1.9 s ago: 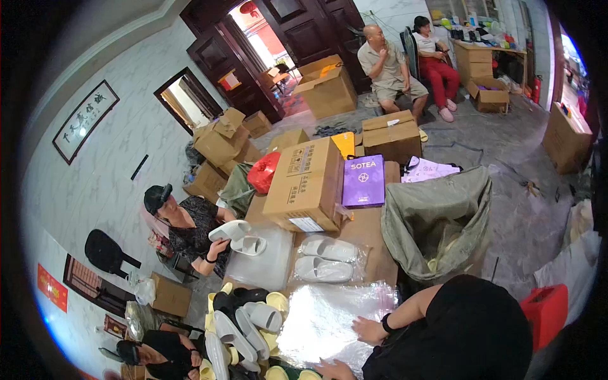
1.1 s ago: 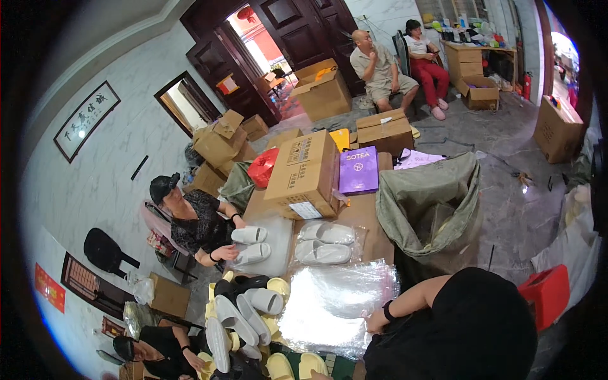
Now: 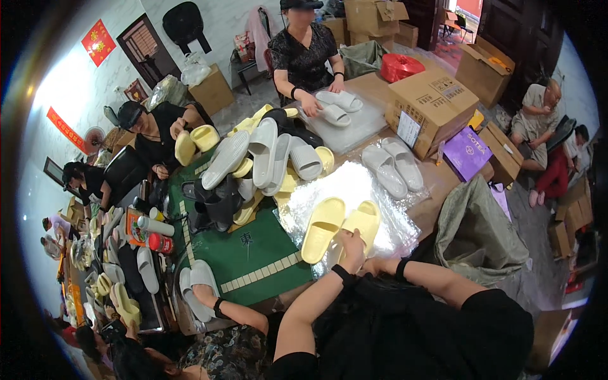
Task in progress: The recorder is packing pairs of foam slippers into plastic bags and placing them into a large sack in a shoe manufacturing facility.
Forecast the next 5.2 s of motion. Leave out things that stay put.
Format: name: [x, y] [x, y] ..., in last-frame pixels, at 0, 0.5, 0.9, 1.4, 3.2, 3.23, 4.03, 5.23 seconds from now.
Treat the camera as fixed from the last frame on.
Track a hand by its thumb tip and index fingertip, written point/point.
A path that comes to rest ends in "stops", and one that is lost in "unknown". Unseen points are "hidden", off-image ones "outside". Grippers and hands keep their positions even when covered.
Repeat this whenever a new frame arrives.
pair of yellow foam slippers: [340, 231] [336, 235] [339, 228] [358, 215] [394, 228] [395, 229] [375, 229] [367, 216]
clear plastic bag: [356, 204] [356, 204] [356, 204] [356, 204] [345, 202] [346, 203] [369, 216] [359, 214]
left hand: [358, 230]/[353, 231] [356, 273]/[356, 271] [353, 280]/[358, 270] [348, 264]/[340, 249] [356, 240]/[354, 222] [355, 239]/[354, 221] [363, 245]/[369, 228] [362, 247]/[369, 228]
right hand: [368, 282]/[352, 275] [348, 255]/[344, 245] [328, 235]/[334, 221] [357, 229]/[358, 218] [385, 246]/[385, 240] [381, 248]/[381, 242] [370, 251]/[371, 241] [366, 247]/[365, 235]

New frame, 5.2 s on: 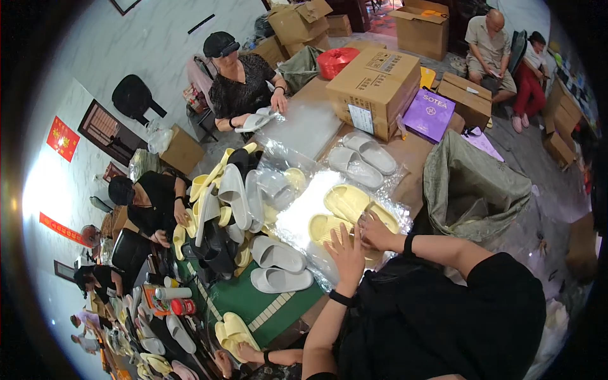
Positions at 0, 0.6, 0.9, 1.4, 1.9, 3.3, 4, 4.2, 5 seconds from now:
pair of yellow foam slippers: [348, 217] [345, 220] [344, 216] [334, 205] [325, 217] stops
clear plastic bag: [337, 218] [333, 214] [333, 212] [331, 204] [331, 222] [331, 222] [331, 222] [331, 222] [337, 220]
left hand: [357, 246]/[356, 226] [351, 240]/[357, 223] [352, 239]/[360, 222] [360, 242]/[369, 225] [358, 253]/[354, 235] [364, 268]/[363, 249] [342, 279]/[330, 278] [341, 280]/[331, 280] [348, 252]/[329, 239]
right hand: [363, 243]/[359, 233] [364, 246]/[357, 237] [362, 244]/[354, 234] [348, 235]/[336, 220] [357, 246]/[355, 245] [365, 250]/[355, 253] [390, 246]/[384, 237] [394, 246]/[385, 236] [356, 226]/[365, 225]

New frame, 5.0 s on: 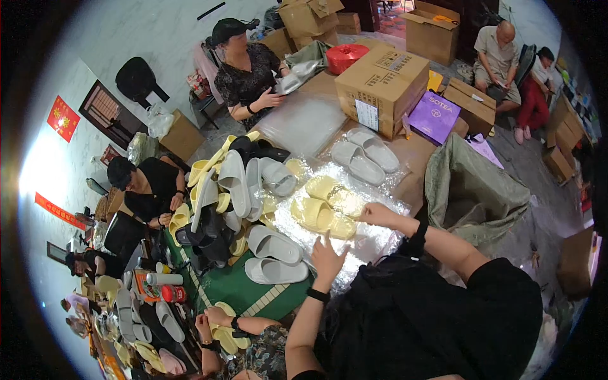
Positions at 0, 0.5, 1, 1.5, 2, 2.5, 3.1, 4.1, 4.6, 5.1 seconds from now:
pair of yellow foam slippers: [328, 206] [332, 202] [330, 218] [333, 216] [349, 207] [336, 222] [366, 220] [359, 147] stops
clear plastic bag: [337, 213] [336, 209] [334, 217] [339, 217] [345, 201] [346, 202] [363, 215] [367, 157] stops
pair of grey foam slippers: [275, 256] [275, 256] [275, 256] [275, 256] [275, 256] [275, 256] [275, 256] [275, 256] [265, 258] [262, 264]
left hand: [346, 246]/[328, 231] [349, 249]/[330, 233] [320, 229]/[331, 223] [310, 223]/[323, 218] [286, 227]/[315, 231] [326, 241]/[344, 238] [363, 243]/[366, 226] [360, 260]/[359, 253] [285, 254]/[271, 253] [271, 256]/[261, 259]
right hand: [356, 220]/[365, 220] [342, 209]/[340, 217] [325, 218]/[322, 206] [364, 207]/[370, 218] [388, 150]/[387, 168] [388, 206]/[386, 158] [373, 185]/[363, 182] [368, 239]/[358, 231] [371, 242]/[363, 239] [375, 245]/[364, 238]

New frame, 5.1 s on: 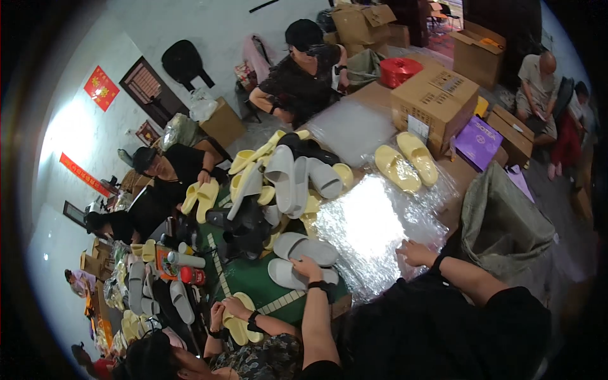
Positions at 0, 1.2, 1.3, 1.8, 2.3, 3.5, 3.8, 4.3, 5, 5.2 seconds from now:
pair of grey foam slippers: [303, 261] [398, 232] [396, 231] [387, 232] [401, 227] [421, 244] [416, 246] [392, 225] [382, 223] [382, 225]
clear plastic bag: [371, 233] [371, 233] [371, 233] [371, 233] [371, 233] [357, 233] [359, 235] [376, 231] [382, 226] [381, 228]
left hand: [303, 255]/[292, 257] [392, 243]/[393, 239] [393, 260]/[393, 266] [390, 281]/[390, 278] [397, 280]/[405, 267] [391, 253]/[389, 240] [393, 255]/[390, 241] [408, 261]/[415, 248] [388, 273]/[386, 264] [389, 275]/[387, 265]
right hand: [406, 260]/[397, 252] [405, 274]/[406, 273] [400, 255]/[400, 254] [374, 250]/[373, 241] [405, 221]/[399, 213] [430, 243]/[427, 235] [428, 249]/[422, 240] [401, 234]/[402, 223] [411, 254]/[414, 251] [410, 252]/[412, 245]

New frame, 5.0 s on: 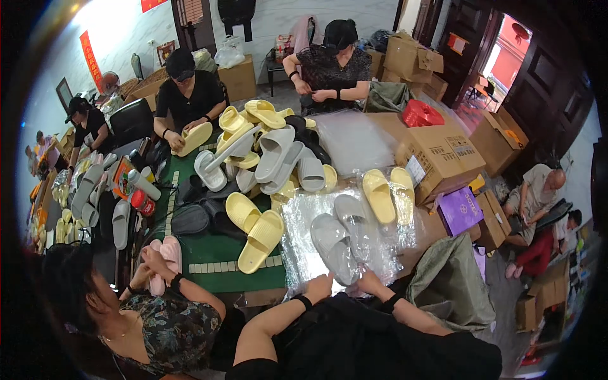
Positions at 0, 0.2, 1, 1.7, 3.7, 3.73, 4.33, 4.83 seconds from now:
pair of grey foam slippers: [344, 237] [342, 239] [341, 234] [347, 250] [396, 177] stops
clear plastic bag: [344, 239] [342, 241] [342, 243] [349, 253] [390, 174] stops
pair of yellow foam slippers: [255, 230] [255, 230] [255, 230] [255, 230] [255, 231] [259, 226] [254, 227] [301, 232]
left hand: [328, 287]/[329, 277] [328, 289]/[330, 279] [353, 271]/[347, 270] [379, 294]/[381, 289] [254, 239]/[245, 226] [255, 237]/[246, 225] [248, 227]/[251, 221] [284, 232]/[296, 229]
right hand: [357, 278]/[360, 277] [357, 276]/[360, 270] [359, 281]/[352, 291] [375, 257]/[374, 260] [380, 251]/[377, 249] [371, 261]/[370, 256] [341, 288]/[341, 275] [340, 287]/[339, 278]

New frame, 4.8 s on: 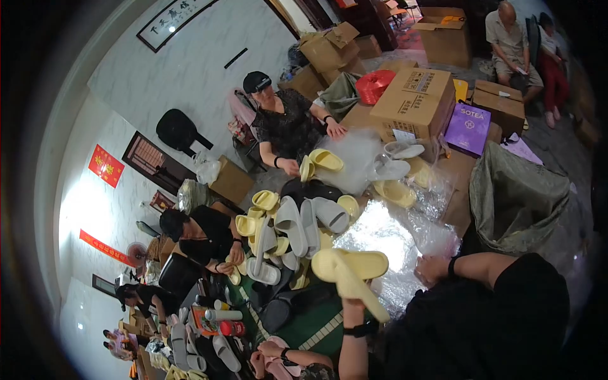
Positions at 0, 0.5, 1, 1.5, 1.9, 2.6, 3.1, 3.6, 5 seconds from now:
pair of yellow foam slippers: [350, 273] [390, 260] [389, 249] [392, 252] [386, 256] [424, 264] [432, 263] [425, 259] [371, 252]
clear plastic bag: [394, 242] [394, 242] [394, 242] [394, 242] [394, 242] [394, 242] [381, 248] [370, 258] [380, 259]
left hand: [342, 279]/[350, 269] [395, 273]/[393, 264] [384, 272]/[384, 271] [405, 285]/[400, 276] [415, 289]/[408, 279] [410, 274]/[407, 266] [403, 261]/[405, 256] [399, 257]/[394, 248] [396, 264]/[395, 255]
right hand: [424, 279]/[419, 272] [419, 278]/[417, 282] [408, 241]/[408, 230] [401, 263]/[399, 256] [390, 257]/[386, 251] [438, 244]/[432, 249] [449, 250]/[441, 253] [439, 246]/[431, 245] [426, 266]/[427, 259]

